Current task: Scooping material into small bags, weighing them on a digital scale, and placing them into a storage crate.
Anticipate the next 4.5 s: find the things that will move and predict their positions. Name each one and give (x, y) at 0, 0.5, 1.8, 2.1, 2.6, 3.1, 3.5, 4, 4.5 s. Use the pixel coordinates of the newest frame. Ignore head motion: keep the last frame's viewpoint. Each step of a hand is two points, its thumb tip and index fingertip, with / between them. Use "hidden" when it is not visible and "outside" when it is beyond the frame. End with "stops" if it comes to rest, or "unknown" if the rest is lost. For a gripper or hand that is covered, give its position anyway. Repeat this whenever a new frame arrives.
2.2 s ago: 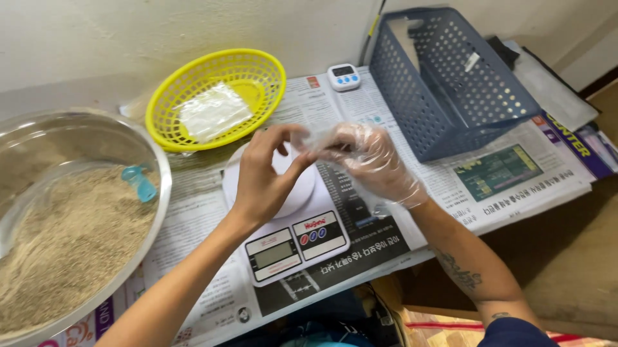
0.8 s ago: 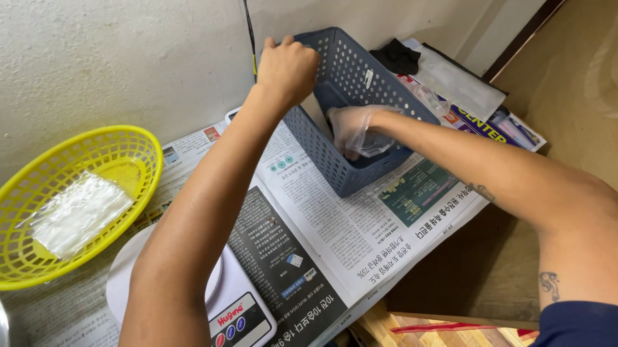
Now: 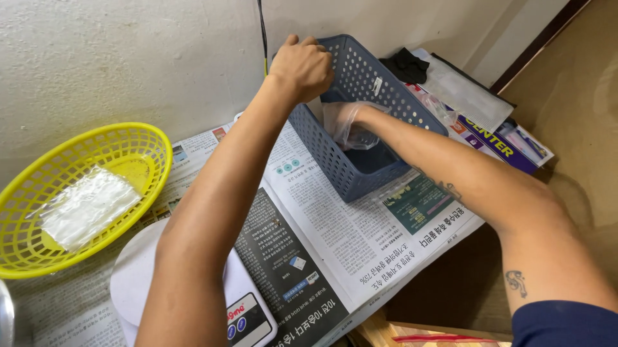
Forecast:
small clear plastic bag: hidden hidden hidden hidden hidden (94, 178) (34, 210) (94, 267) (107, 278)
left hand: (329, 65)/(317, 74) (331, 82)/(300, 94) (240, 105)/(240, 103) (86, 146)/(100, 153) (118, 218)/(83, 176) (81, 183)/(81, 171) (28, 220)/outside (55, 246)/(97, 240) (106, 268)/(96, 278)
right hand: (330, 143)/(334, 137) (331, 149)/(338, 148) (350, 128)/(324, 109) (330, 62)/(301, 24) (115, 187)/(97, 166) (98, 191)/(84, 174) (59, 196)/(77, 214) (99, 261)/(108, 279) (104, 277)/(108, 255)

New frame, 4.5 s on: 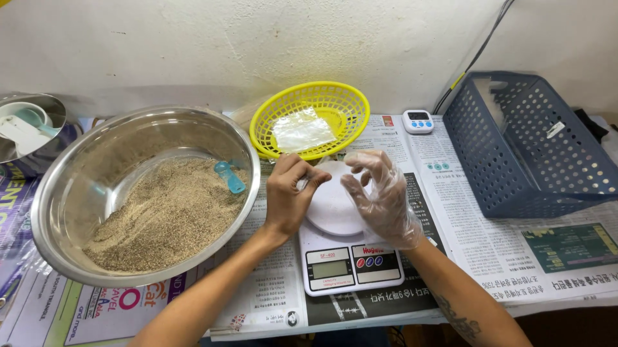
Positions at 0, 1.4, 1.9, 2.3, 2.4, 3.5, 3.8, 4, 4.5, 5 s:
small clear plastic bag: (326, 179) (316, 187) (318, 194) (328, 199) (328, 196) (328, 204) (328, 206) (332, 203) (332, 198) (190, 147)
left hand: (330, 173)/(319, 176) (321, 189)/(321, 172) (313, 189)/(317, 185) (322, 191)/(332, 184) (321, 186)/(332, 173) (316, 193)/(320, 191) (315, 198)/(321, 191) (319, 203)/(325, 190) (326, 195)/(313, 197) (181, 139)/(165, 152)
right hand: (343, 174)/(347, 162) (331, 191)/(333, 182) (311, 210)/(309, 195) (314, 233)/(306, 200) (315, 231)/(305, 196) (315, 232)/(298, 207) (314, 227)/(306, 205) (319, 225)/(304, 204) (385, 198)/(356, 182) (235, 188)/(220, 167)

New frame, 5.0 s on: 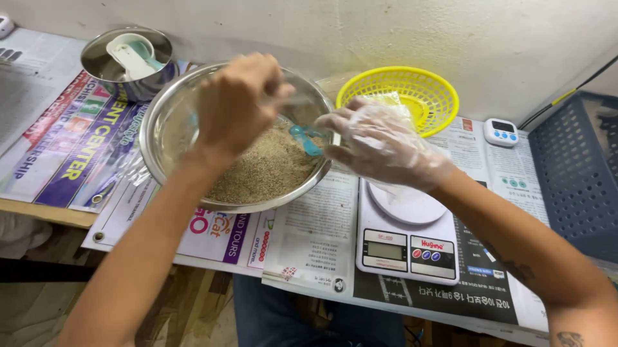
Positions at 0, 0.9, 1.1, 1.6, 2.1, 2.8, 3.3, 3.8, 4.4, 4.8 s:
small clear plastic bag: (295, 98) (250, 96) (244, 90) (254, 97) (253, 99) (252, 101) (239, 102) (235, 91) (207, 79) (217, 84)
blue plastic measuring scoop: (306, 141) (281, 110) (278, 115) (299, 116) (288, 118) (310, 95) (263, 74) (269, 42) (297, 99) (284, 116)
left hand: (287, 88)/(273, 97) (243, 103)/(235, 103) (241, 100)/(228, 100) (247, 106)/(237, 108) (245, 109)/(233, 110) (245, 112)/(235, 112) (263, 108)/(253, 110) (214, 72)/(253, 106) (149, 54)/(224, 81) (178, 55)/(243, 89)
right hand: (327, 146)/(319, 122) (288, 92)/(283, 83) (300, 77)/(290, 81) (299, 106)/(321, 120) (286, 113)/(299, 120) (340, 74)/(322, 84) (300, 55)/(279, 55) (335, 24)/(309, 38) (311, 79)/(303, 87) (306, 103)/(290, 104)

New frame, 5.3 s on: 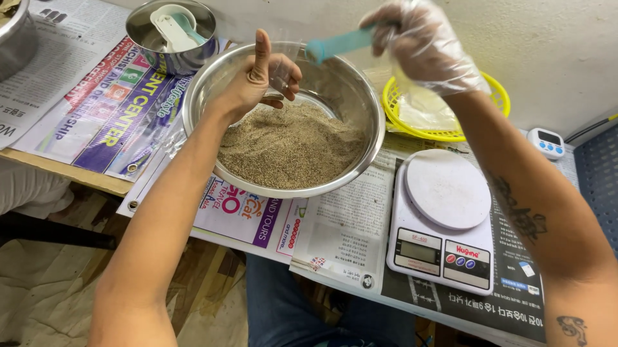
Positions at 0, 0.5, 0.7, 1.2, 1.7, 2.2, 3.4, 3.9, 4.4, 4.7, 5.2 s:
small clear plastic bag: (280, 69) (283, 70) (281, 70) (284, 74) (431, 119) (481, 158) (461, 167) (462, 166) (460, 166) (462, 168) (471, 163)
blue plastic measuring scoop: (340, 44) (316, 24) (331, 7) (347, 126) (350, 129) stops
left hand: (256, 35)/(298, 82) (259, 40)/(300, 84) (275, 53)/(299, 85) (300, 57)/(306, 74) (445, 87)/(469, 97) (477, 167)/(486, 141) (448, 175)/(458, 160) (456, 176)/(456, 166) (466, 180)/(458, 167) (466, 182)/(457, 173) (460, 173)/(453, 166)
right hand: (378, 30)/(358, 36) (387, 11)/(365, 30) (410, 8)/(381, 19) (359, 109)/(378, 130) (431, 133)/(433, 109) (477, 157)/(479, 156) (465, 176)/(473, 173) (475, 169)/(483, 161) (474, 171)/(482, 160) (464, 173)/(474, 160) (468, 174)/(471, 168)

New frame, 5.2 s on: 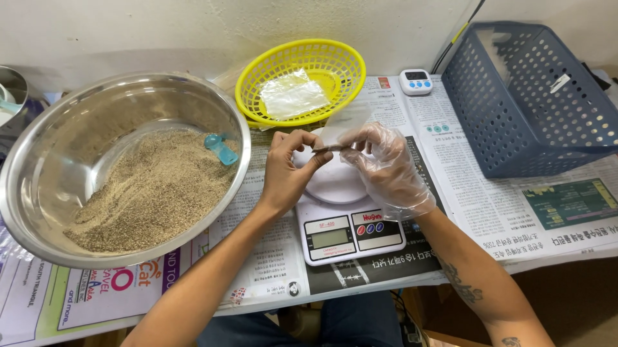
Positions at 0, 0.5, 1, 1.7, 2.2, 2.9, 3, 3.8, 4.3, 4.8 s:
small clear plastic bag: (335, 140) (332, 147) (333, 149) (332, 154) (334, 156) (330, 156) (332, 157) (333, 155) stops
left hand: (331, 153)/(323, 148) (327, 149)/(327, 149) (329, 151)/(325, 148) (325, 162)/(324, 147) (325, 161)/(325, 148) (325, 164)/(325, 148) (326, 166)/(326, 149) (326, 152)/(323, 150) (328, 153)/(323, 153) (330, 155)/(322, 145)
right hand: (335, 153)/(335, 146) (334, 150)/(340, 146) (342, 143)/(345, 138) (327, 160)/(340, 152) (337, 153)/(341, 146) (327, 162)/(337, 143) (334, 151)/(337, 142) (340, 155)/(339, 149) (340, 147)/(349, 142) (336, 147)/(344, 140)

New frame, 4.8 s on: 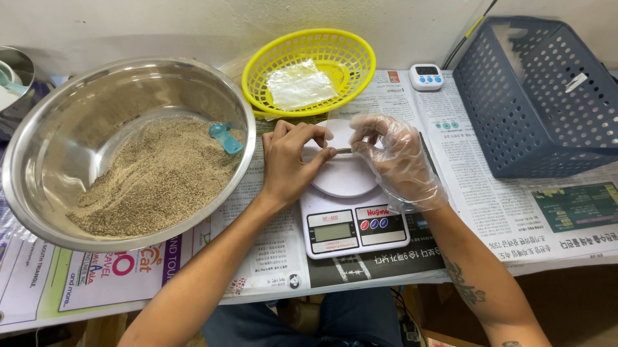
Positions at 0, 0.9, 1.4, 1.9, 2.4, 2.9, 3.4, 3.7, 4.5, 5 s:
small clear plastic bag: (343, 148) (347, 143) (340, 141) (339, 147) (338, 152) (338, 154) (387, 142) (513, 83) (531, 96) (508, 101)
left hand: (336, 147)/(329, 137) (340, 155)/(336, 134) (332, 152)/(329, 137) (334, 151)/(331, 147) (335, 149)/(329, 150) (333, 146)/(326, 151) (390, 133)/(389, 129) (510, 87)/(511, 66) (531, 73)/(534, 84) (504, 84)/(509, 70)
right hand: (343, 140)/(351, 132) (347, 148)/(345, 143) (343, 152)/(345, 131) (344, 142)/(347, 136) (337, 154)/(342, 146) (346, 146)/(349, 141) (390, 142)/(394, 136) (511, 97)/(515, 90) (546, 113)/(538, 114) (514, 133)/(514, 128)

